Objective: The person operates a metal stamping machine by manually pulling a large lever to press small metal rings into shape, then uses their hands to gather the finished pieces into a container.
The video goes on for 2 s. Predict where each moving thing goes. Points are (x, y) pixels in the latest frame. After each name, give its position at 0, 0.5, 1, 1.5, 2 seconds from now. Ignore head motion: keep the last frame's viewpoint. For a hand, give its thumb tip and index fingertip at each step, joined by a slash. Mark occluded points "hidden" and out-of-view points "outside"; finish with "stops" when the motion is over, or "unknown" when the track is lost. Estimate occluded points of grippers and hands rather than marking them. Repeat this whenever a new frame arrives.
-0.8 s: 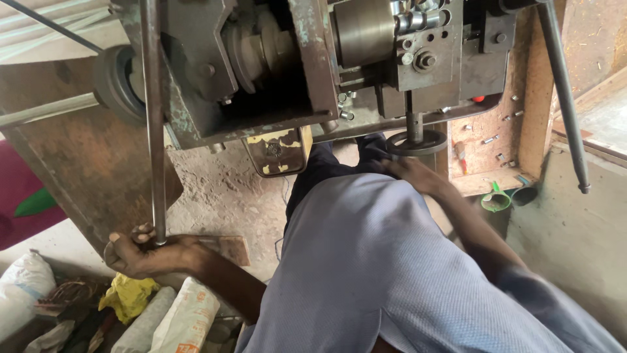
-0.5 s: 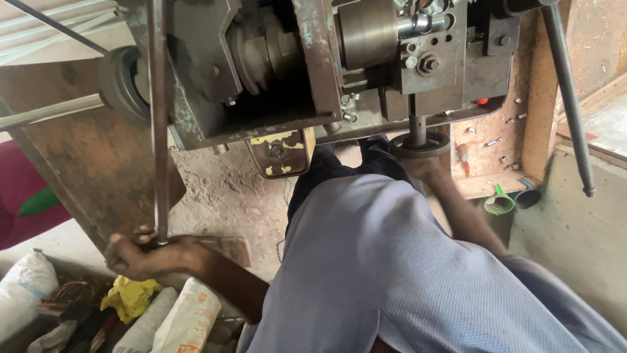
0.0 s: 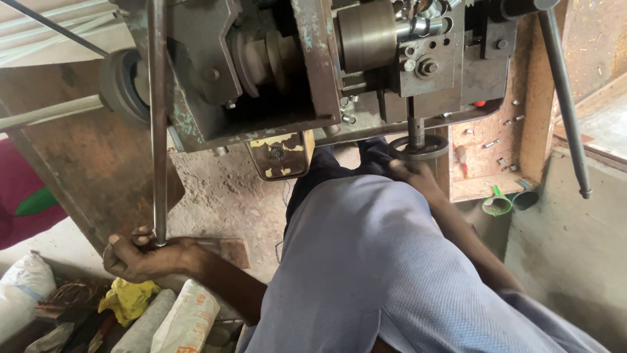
right hand: (396, 165)/(399, 164) (468, 133)/(434, 143) (435, 145)/(419, 166) (403, 172)/(398, 176) (398, 169)/(396, 171)

